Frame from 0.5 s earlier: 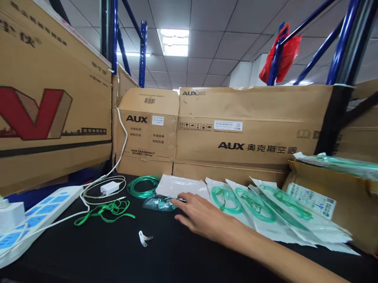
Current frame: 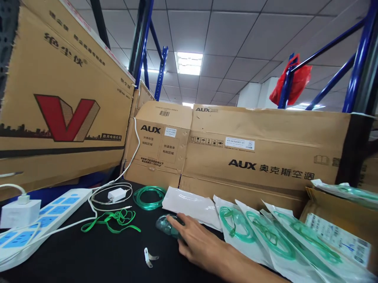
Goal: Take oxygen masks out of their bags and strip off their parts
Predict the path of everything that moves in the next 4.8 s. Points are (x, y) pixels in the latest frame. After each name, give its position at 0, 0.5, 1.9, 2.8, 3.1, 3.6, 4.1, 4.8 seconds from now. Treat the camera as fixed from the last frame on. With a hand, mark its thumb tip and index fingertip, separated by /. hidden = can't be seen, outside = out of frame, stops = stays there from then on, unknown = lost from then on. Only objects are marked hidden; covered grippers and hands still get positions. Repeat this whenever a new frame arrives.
clear green oxygen mask: (175, 228) (215, 276) (214, 282) outside outside (232, 270) (228, 260) (238, 255)
metal nose clip: (151, 257) hidden (168, 242) (210, 269) (210, 277) (219, 251) (216, 245) (235, 237)
right hand: (184, 244)/(169, 217) outside/(202, 248) outside/(210, 262) outside/(212, 259) outside/(214, 270) (236, 281)/(223, 249) (228, 273)/(217, 240) (243, 246)/(231, 231)

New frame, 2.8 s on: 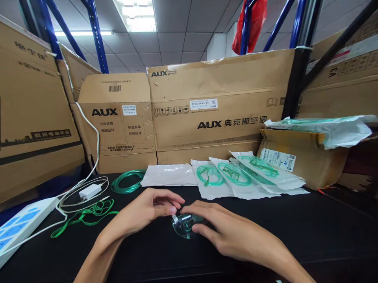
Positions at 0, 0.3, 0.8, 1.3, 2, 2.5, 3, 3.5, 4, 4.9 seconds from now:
clear green oxygen mask: (186, 225) (185, 230) (192, 212) (187, 206) (189, 200) stops
metal nose clip: (175, 218) (174, 224) (181, 202) (178, 199) (187, 188) (189, 190) (190, 192) (189, 193) (190, 197) hidden
left hand: (179, 211)/(185, 204) (180, 211)/(185, 204) (179, 191)/(173, 208) (182, 193)/(173, 211) (184, 187)/(183, 201) (186, 191)/(189, 195) (186, 193)/(188, 198) (185, 194)/(189, 200) (186, 195)/(191, 195) (188, 210)/(192, 209)
right hand: (195, 228)/(177, 210) (194, 233)/(177, 217) (193, 218)/(185, 199) (188, 215)/(177, 195) (189, 193)/(187, 184) (189, 196)/(193, 194) (188, 196)/(190, 191) (187, 197)/(192, 192) (189, 202)/(191, 201) (192, 208)/(195, 207)

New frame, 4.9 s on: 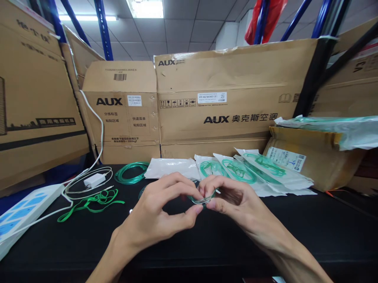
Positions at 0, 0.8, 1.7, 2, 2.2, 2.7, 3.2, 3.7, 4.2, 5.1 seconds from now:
clear green oxygen mask: (201, 195) (200, 196) (203, 202) (202, 201) (203, 203) (205, 213) (204, 210) (202, 207) (202, 204) (206, 201)
left hand: (197, 204)/(202, 202) (193, 202)/(198, 209) (198, 202)/(199, 204) (193, 196)/(197, 203) (195, 199)/(200, 207) (200, 204)/(202, 217) (204, 207)/(203, 215) (201, 208)/(201, 212) (200, 206)/(198, 210) (195, 194)/(203, 200)
right hand: (203, 202)/(206, 201) (199, 214)/(200, 207) (205, 215)/(206, 218) (204, 211)/(203, 214) (206, 209)/(205, 217) (206, 212)/(206, 229) (203, 212)/(208, 225) (202, 214)/(207, 224) (200, 209)/(204, 217) (202, 209)/(204, 210)

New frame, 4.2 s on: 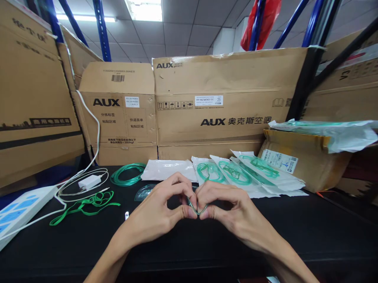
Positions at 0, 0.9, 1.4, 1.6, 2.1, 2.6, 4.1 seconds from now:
clear green oxygen mask: (198, 205) (202, 203) (204, 202) (204, 203) (203, 204) (206, 209) (195, 216)
left hand: (196, 207)/(194, 211) (191, 196)/(199, 202) (192, 202)/(200, 205) (194, 204)/(200, 207) (196, 207)/(202, 210) (198, 212)/(207, 214) (194, 217)/(192, 222)
right hand: (196, 210)/(199, 218) (198, 210)/(199, 211) (204, 207)/(203, 211) (203, 209)/(201, 215) (204, 211)/(203, 218) (210, 216)/(211, 228) (202, 212)/(200, 222)

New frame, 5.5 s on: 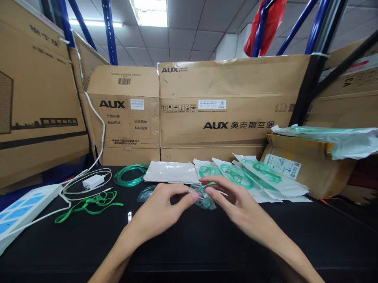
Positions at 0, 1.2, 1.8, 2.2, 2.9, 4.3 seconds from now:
clear green oxygen mask: (203, 197) (198, 217) (198, 217) (198, 217) (214, 218) (205, 212)
metal nose clip: hidden (190, 212) (190, 212) (190, 213) (206, 214) hidden
green elastic strap: (83, 206) (86, 201) (86, 197) (96, 172) (183, 228) (192, 240)
left hand: (199, 193)/(195, 209) (82, 201)/(88, 193) (74, 192)/(87, 185) (90, 151)/(95, 149) (161, 197)/(168, 195) (195, 208)/(205, 202)
right hand: (204, 190)/(197, 181) (200, 218)/(196, 204) (201, 220)/(196, 204) (201, 220)/(196, 204) (219, 221)/(211, 205) (201, 215)/(191, 215)

